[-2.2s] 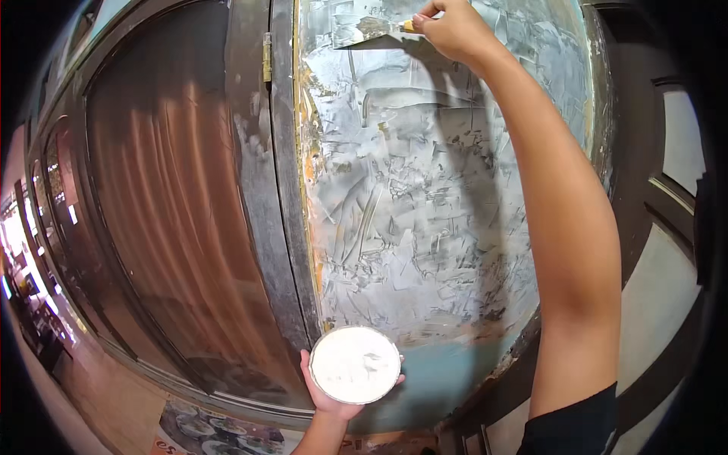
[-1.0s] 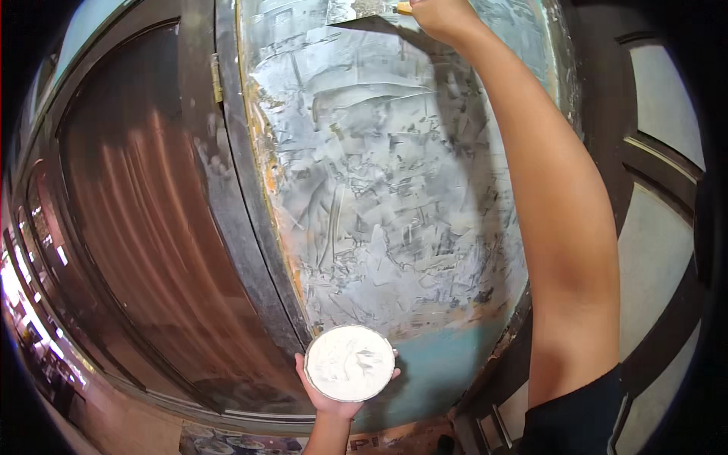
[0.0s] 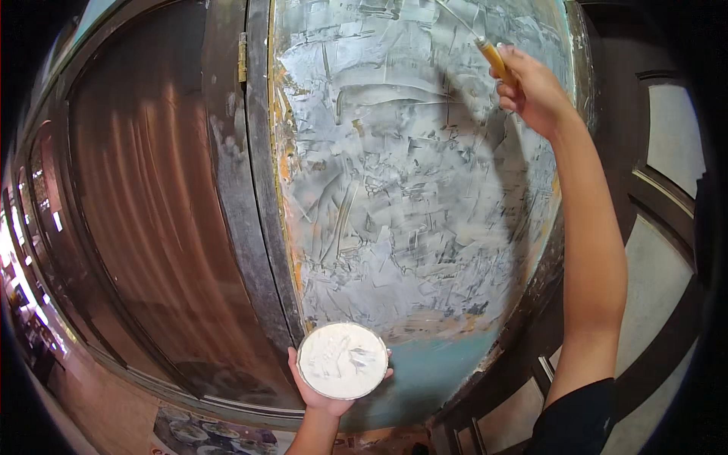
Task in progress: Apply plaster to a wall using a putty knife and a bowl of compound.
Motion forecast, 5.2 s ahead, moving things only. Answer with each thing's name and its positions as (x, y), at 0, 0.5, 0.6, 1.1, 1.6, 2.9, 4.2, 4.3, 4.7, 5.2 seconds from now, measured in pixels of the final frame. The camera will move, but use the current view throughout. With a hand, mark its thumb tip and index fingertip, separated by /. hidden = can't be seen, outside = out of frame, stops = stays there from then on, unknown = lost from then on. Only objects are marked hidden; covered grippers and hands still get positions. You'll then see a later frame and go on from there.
putty knife with yellow handle: (479, 41) (443, 275) (435, 301) (405, 338) (395, 341) (402, 339) outside outside outside outside
round bowl of white plaster compound: (344, 360) (350, 355) (354, 354) (363, 361) (365, 362) (354, 337) (301, 309) (300, 307) (282, 307) (278, 306)
right hand: (499, 46)/(494, 58) (457, 278)/(456, 293) (447, 310)/(455, 308) (421, 348)/(435, 332) (410, 350)/(425, 335) (423, 349)/(435, 329) outside outside outside outside

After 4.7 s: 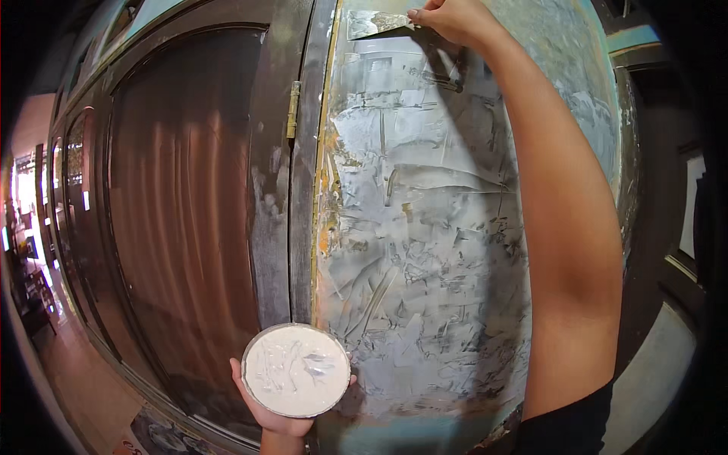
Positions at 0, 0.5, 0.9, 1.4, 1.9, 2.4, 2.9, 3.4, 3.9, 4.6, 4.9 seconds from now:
putty knife with yellow handle: (402, 20) (406, 19) (423, 20) (446, 23) (469, 27) (478, 29) (479, 31) (479, 35) (533, 35) (497, 36) (453, 25)
round bowl of white plaster compound: (296, 371) (292, 369) (295, 372) (290, 375) (299, 376) (307, 376) (333, 377) (342, 377) (360, 379) (350, 396) (323, 392)
right hand: (416, 14)/(427, 21) (420, 16)/(441, 15) (423, 13)/(453, 21) (445, 27)/(475, 34) (452, 21)/(487, 34) (467, 27)/(491, 38) (482, 39)/(484, 34) (486, 34)/(513, 41) (539, 39)/(543, 56) (512, 39)/(526, 65) (464, 20)/(485, 42)

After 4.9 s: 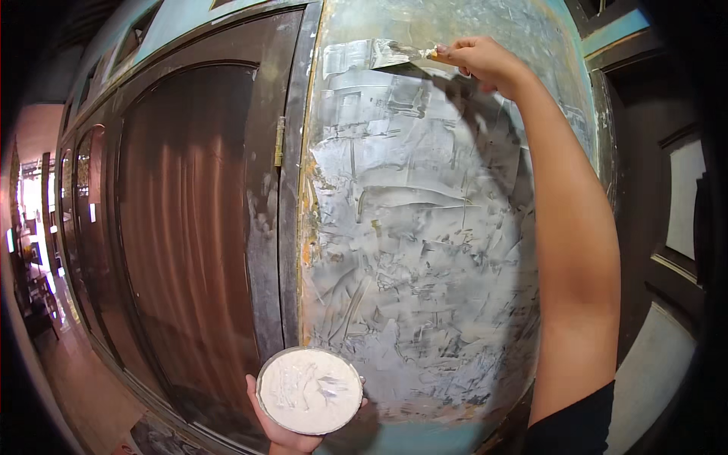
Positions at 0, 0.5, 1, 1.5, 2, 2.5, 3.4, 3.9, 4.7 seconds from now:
putty knife with yellow handle: (423, 53) (426, 56) (438, 57) (448, 60) (467, 64) (486, 44) (399, 398) (428, 389) (439, 382)
round bowl of white plaster compound: (309, 390) (306, 384) (309, 384) (312, 384) (313, 386) (324, 390) (367, 400) (381, 403) (390, 404)
right hand: (432, 47)/(455, 67) (430, 50)/(459, 61) (442, 50)/(475, 61) (456, 55)/(483, 68) (473, 61)/(497, 75) (508, 49)/(519, 72) (427, 404)/(416, 381) (462, 401)/(439, 381) (468, 393)/(450, 371)

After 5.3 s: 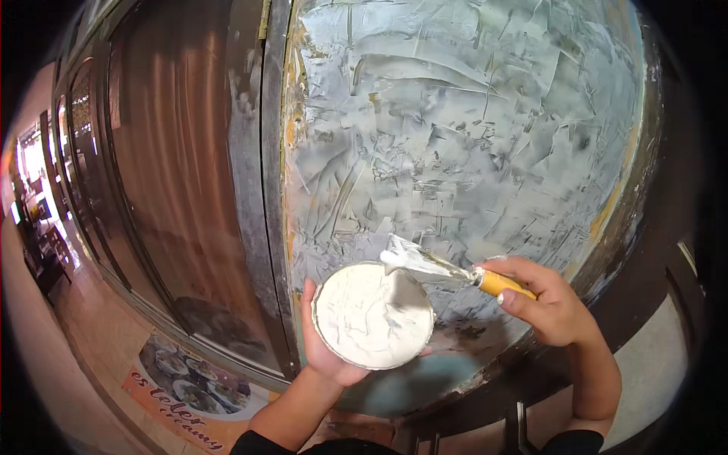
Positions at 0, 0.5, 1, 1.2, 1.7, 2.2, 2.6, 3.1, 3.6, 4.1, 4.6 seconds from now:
putty knife with yellow handle: (464, 274) (526, 146) outside outside outside outside outside outside outside outside outside
round bowl of white plaster compound: (370, 319) (363, 316) (335, 310) (331, 314) (329, 313) (335, 314) (332, 313) (327, 312) (314, 310) (320, 311) (317, 316)
right hand: (499, 296)/(480, 266) (565, 159)/(533, 153) outside outside outside outside outside outside outside outside outside

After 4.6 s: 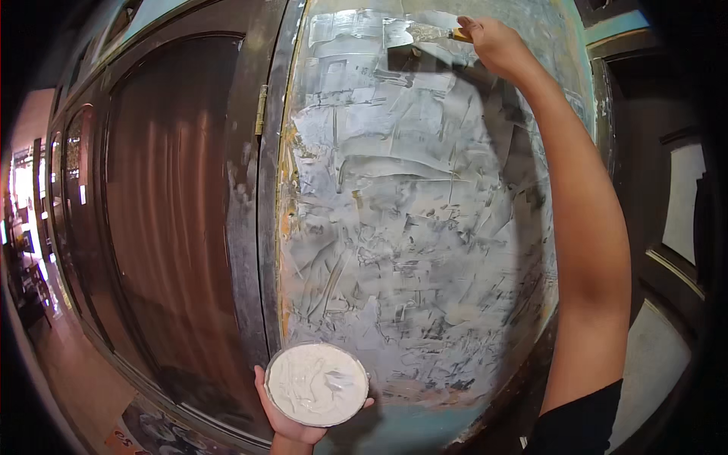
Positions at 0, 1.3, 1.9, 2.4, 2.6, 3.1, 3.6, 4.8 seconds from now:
putty knife with yellow handle: (441, 33) (555, 76) (540, 74) (474, 28) (427, 25) (546, 70) (454, 37) (464, 45)
round bowl of white plaster compound: (316, 384) (318, 379) (335, 376) (327, 378) (310, 379) (308, 376) (323, 381) hidden
left hand: (254, 366)/(317, 344) (254, 357)/(318, 336) (272, 355)/(334, 336) (260, 358)/(326, 335) (246, 362)/(309, 337) (246, 360)/(307, 336) (261, 360)/(321, 338) unknown
right hand: (468, 18)/(481, 35) (568, 67)/(575, 84) (544, 66)/(547, 75) (494, 18)/(502, 40) (451, 12)/(453, 22) (553, 61)/(564, 77) (470, 19)/(482, 39) (481, 35)/(498, 50)

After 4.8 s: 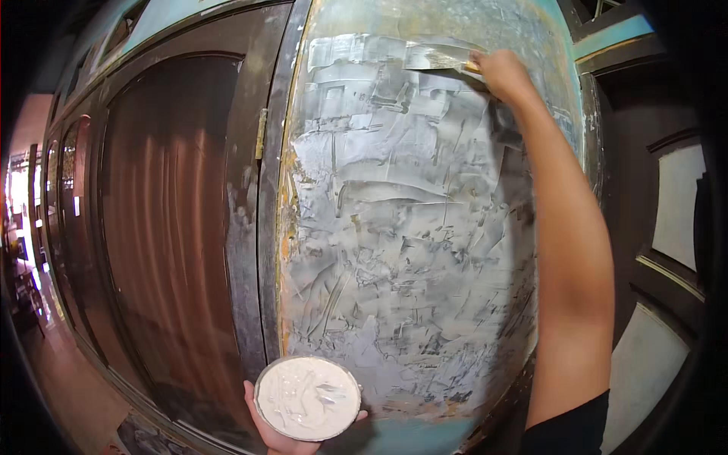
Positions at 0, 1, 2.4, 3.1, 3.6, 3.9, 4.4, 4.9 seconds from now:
putty knife with yellow handle: (457, 64) (529, 91) (515, 82) (513, 79) (561, 112) (569, 99) (546, 85) (538, 93)
round bowl of white plaster compound: hidden (286, 397) (365, 402) (352, 397) (356, 392) (355, 392) (351, 391) (347, 389)
right hand: (474, 53)/(491, 67) (538, 84)/(549, 99) (534, 72)/(542, 87) (533, 69)/(541, 91) (576, 110)/(581, 132) (571, 115)/(580, 123) (564, 90)/(563, 113) (547, 90)/(567, 116)

